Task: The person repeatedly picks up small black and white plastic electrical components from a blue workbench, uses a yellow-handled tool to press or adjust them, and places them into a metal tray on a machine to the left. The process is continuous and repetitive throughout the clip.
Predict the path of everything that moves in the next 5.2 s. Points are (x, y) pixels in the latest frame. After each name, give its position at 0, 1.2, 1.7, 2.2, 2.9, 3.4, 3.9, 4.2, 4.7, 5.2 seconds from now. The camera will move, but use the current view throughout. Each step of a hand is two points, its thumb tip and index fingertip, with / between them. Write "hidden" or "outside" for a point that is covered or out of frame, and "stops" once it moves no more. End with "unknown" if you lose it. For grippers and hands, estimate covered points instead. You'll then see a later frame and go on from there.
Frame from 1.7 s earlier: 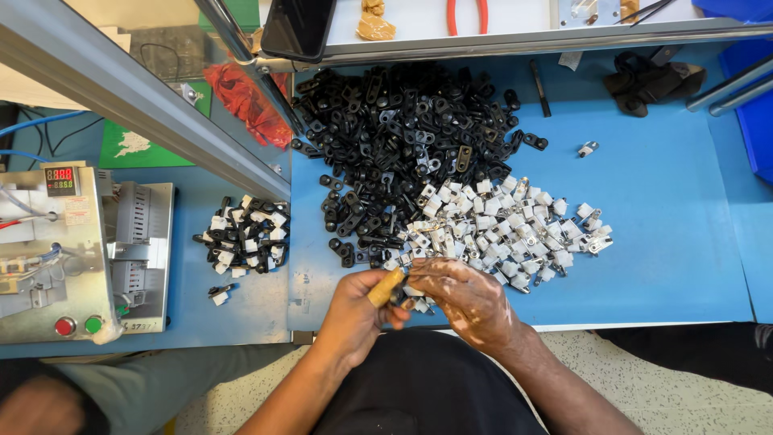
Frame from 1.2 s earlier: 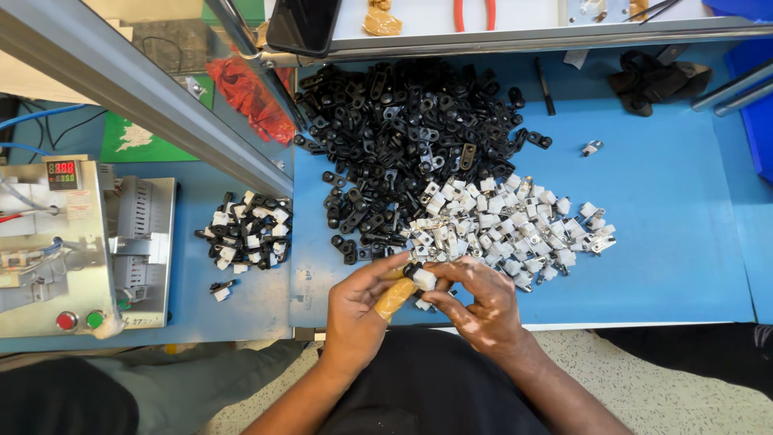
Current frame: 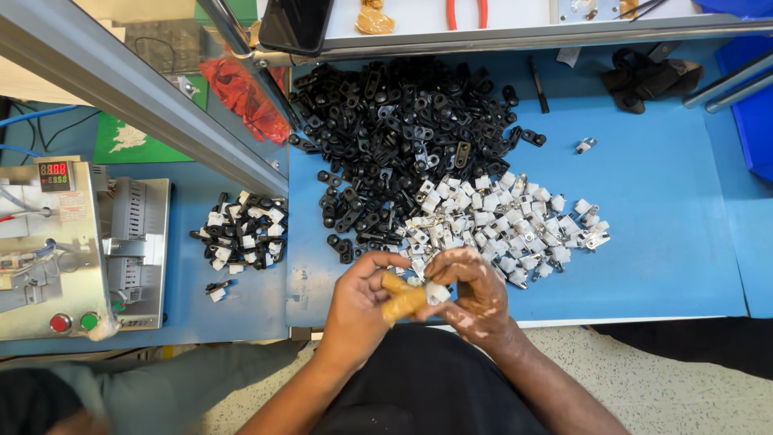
black plastic link: (429, 286) (417, 276) (423, 295) (337, 267) hidden hidden hidden hidden hidden hidden
white block with metal tab: (437, 294) (420, 294) (425, 312) (344, 268) hidden hidden hidden hidden hidden hidden
black plastic link: hidden hidden hidden hidden (340, 247) (326, 255) (398, 286) (390, 290) (402, 266) (411, 286)
white block with metal tab: hidden hidden hidden hidden (431, 282) (430, 327) (413, 272) (409, 283) (412, 272) (427, 283)
left hand: (412, 298)/(404, 270) (404, 272)/(397, 251) (400, 278)/(410, 263) (328, 264)/(328, 255) (338, 259)/(333, 240) (320, 255)/(315, 244) (380, 278)/(391, 265) (388, 281)/(400, 282) (393, 291)/(390, 254) (399, 290)/(392, 260)
right hand: (418, 319)/(437, 283) (404, 312)/(423, 281) (408, 330)/(439, 299) (397, 300)/(398, 271) (424, 284)/(435, 282) (442, 327)/(432, 327) (416, 282)/(416, 261) (419, 287)/(410, 281) (413, 291)/(414, 261) (424, 294)/(436, 273)

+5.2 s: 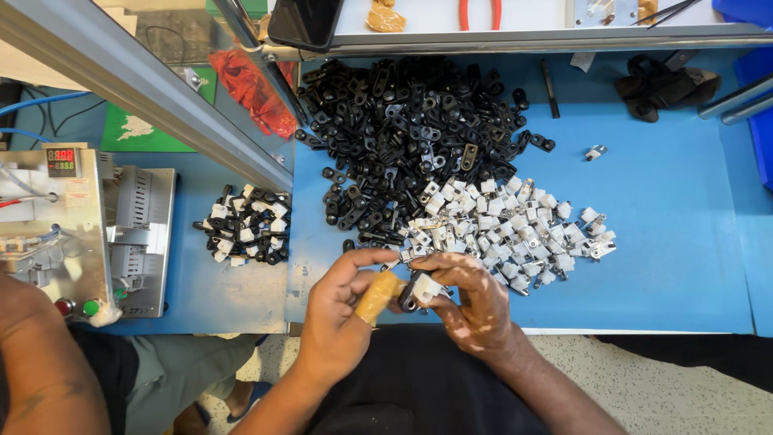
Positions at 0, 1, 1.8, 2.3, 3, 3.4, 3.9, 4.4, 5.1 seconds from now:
black plastic link: (409, 291) (405, 279) (401, 261) (339, 268) (272, 276) stops
white block with metal tab: (425, 289) (415, 293) (401, 278) (332, 273) (266, 268) stops
black plastic link: (348, 245) (348, 245) (348, 245) (348, 245) (321, 261) (388, 275) (414, 302) (422, 281) (420, 267)
white block with metal tab: hidden hidden hidden hidden (411, 297) (432, 332) (423, 288) (428, 282) (433, 274)
left hand: (397, 293)/(392, 262) (386, 280)/(391, 255) (384, 277)/(385, 255) (266, 267)/(254, 260) (339, 271)/(339, 251) (375, 274)/(386, 262) (398, 285)/(412, 282) (414, 302)/(415, 272) (402, 283)/(406, 256)
right hand: (423, 298)/(436, 278) (413, 303)/(417, 277) (391, 294)/(409, 262) (404, 297)/(388, 289) (404, 292)/(399, 284) (437, 333)/(418, 326) (425, 297)/(427, 280) (435, 292)/(435, 279) (428, 287)/(441, 264)

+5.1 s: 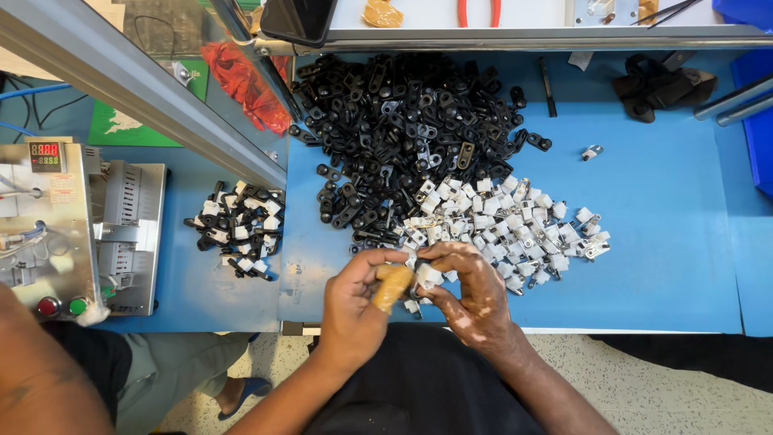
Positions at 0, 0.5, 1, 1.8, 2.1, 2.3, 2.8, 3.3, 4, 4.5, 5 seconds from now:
black plastic link: (417, 284) (429, 288) (425, 261) (430, 283) (414, 288) (355, 260) hidden hidden hidden hidden hidden
white block with metal tab: (429, 277) (445, 285) (439, 273) (425, 309) (419, 304) (366, 265) hidden hidden hidden hidden hidden
black plastic link: hidden hidden hidden hidden hidden hidden hidden (358, 256) (350, 258) (391, 292) (406, 289)
white block with metal tab: hidden hidden hidden hidden hidden hidden hidden (430, 276) (430, 276) (407, 282) (412, 279)
left hand: (397, 285)/(402, 258) (414, 290)/(406, 269) (407, 292)/(402, 265) (414, 292)/(408, 266) (394, 288)/(399, 263) (351, 258)/(352, 247) (322, 252)/(308, 241) (356, 272)/(341, 252) (353, 271)/(349, 257) (378, 285)/(394, 276) (394, 301)/(396, 271)
right hand: (424, 290)/(436, 266) (421, 298)/(428, 283) (432, 277)/(438, 264) (403, 331)/(431, 293) (399, 327)/(430, 286) (391, 305)/(398, 268) (411, 298)/(391, 288) (427, 290)/(426, 275) (426, 282)/(424, 269) (409, 291)/(409, 274) (413, 288)/(415, 268)

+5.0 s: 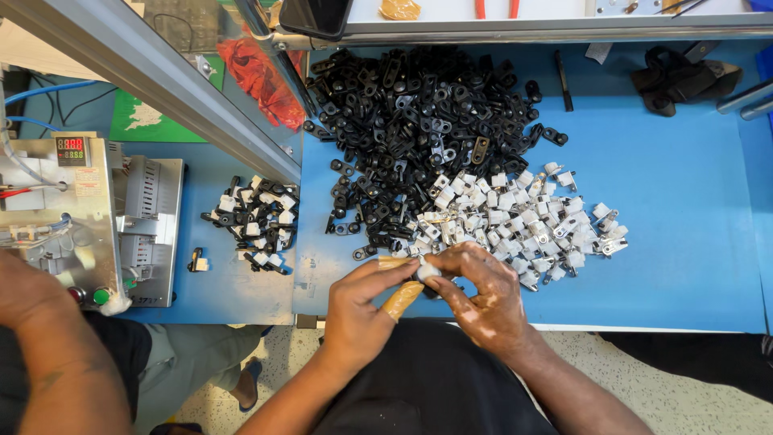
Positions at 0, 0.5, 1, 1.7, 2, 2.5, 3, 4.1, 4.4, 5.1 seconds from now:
black plastic link: (422, 282) (422, 275) (423, 290) (429, 269) (423, 284) (434, 292) (375, 288) hidden hidden hidden
white block with metal tab: (428, 272) (430, 282) (441, 281) (446, 279) (428, 300) (435, 311) (389, 283) hidden hidden hidden
black plastic link: hidden hidden hidden hidden hidden hidden hidden (400, 274) (400, 268) (409, 290)
left hand: (410, 294)/(412, 263) (419, 286)/(415, 261) (415, 281)/(410, 266) (404, 282)/(407, 258) (413, 282)/(412, 259) (408, 287)/(412, 268) (368, 286)/(374, 265) (404, 291)/(406, 266) (402, 285)/(402, 259) (401, 270)/(413, 285)
right hand: (429, 281)/(431, 261) (425, 301)/(460, 263) (429, 295)/(449, 267) (429, 278)/(442, 264) (428, 307)/(430, 283) (420, 325)/(449, 299) (410, 313)/(409, 269) (431, 277)/(426, 275) (429, 283)/(424, 278) (431, 288)/(430, 271)

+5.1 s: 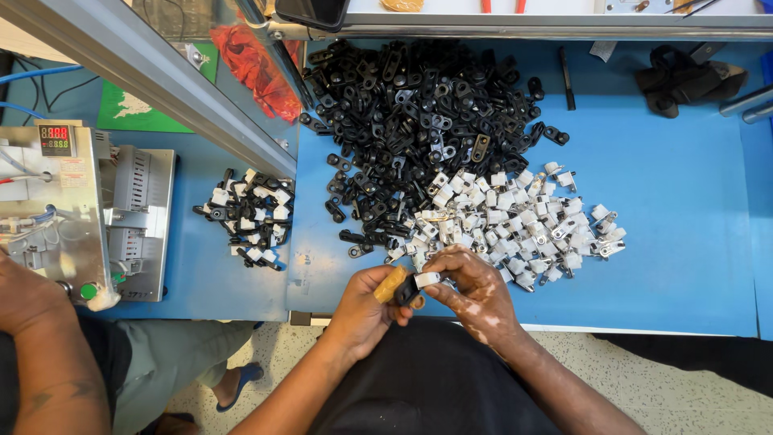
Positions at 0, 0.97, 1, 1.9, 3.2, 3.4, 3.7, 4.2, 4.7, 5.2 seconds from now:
black plastic link: (406, 291) (420, 279) (421, 280) (420, 279) (419, 285) (415, 272) (427, 281) (434, 290) (423, 282) (416, 298)
white block with metal tab: (426, 279) (427, 274) (428, 274) (427, 277) (427, 283) (427, 284) (442, 287) (461, 294) (426, 302) (417, 316)
left hand: (398, 270)/(409, 286) (414, 289)/(414, 261) (416, 291)/(415, 263) (411, 290)/(411, 266) (407, 302)/(413, 274) (405, 298)/(403, 256) (412, 292)/(410, 264) (423, 299)/(412, 269) (412, 280)/(402, 256) (399, 289)/(401, 263)
right hand: (428, 291)/(427, 273) (429, 285)/(430, 263) (430, 284)/(430, 263) (428, 288)/(432, 266) (423, 292)/(428, 267) (424, 295)/(431, 268) (429, 301)/(442, 275) (436, 304)/(446, 287) (417, 312)/(426, 286) (399, 327)/(431, 298)

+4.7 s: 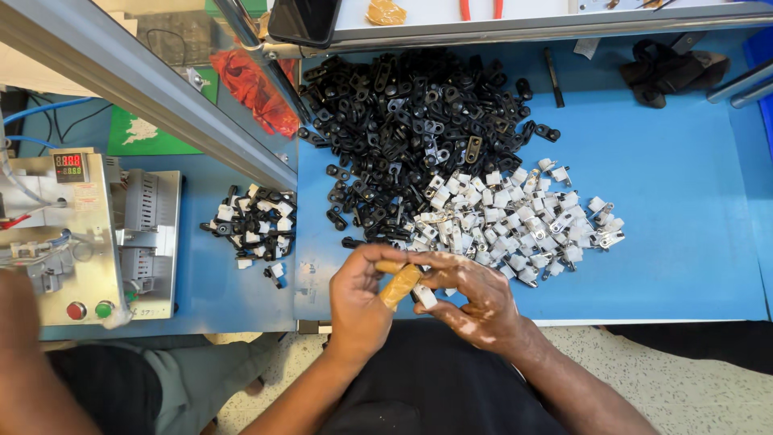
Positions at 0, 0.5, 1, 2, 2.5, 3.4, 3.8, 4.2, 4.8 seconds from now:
black plastic link: (420, 277) (415, 292) (388, 288) (239, 281) stops
white block with metal tab: (424, 295) (417, 310) (395, 295) (231, 278) stops
black plastic link: hidden hidden hidden (358, 258) (396, 285) (423, 275) (420, 290) (430, 297) (424, 272)
white block with metal tab: hidden hidden hidden (440, 317) (434, 305) (430, 268) (430, 283) (447, 289) (444, 287)
left hand: (411, 278)/(401, 255) (400, 287)/(400, 262) (382, 281)/(389, 264) (350, 272)/(351, 254) (385, 274)/(396, 265) (413, 290)/(412, 263) (417, 282)/(413, 254) (417, 303)/(413, 281) (417, 284)/(407, 254)
right hand: (418, 308)/(425, 282) (402, 324)/(431, 293) (389, 320)/(404, 275) (440, 333)/(437, 311) (439, 311)/(430, 302) (431, 278)/(433, 256) (423, 302)/(435, 273) (434, 310)/(451, 280) (432, 296)/(434, 277)

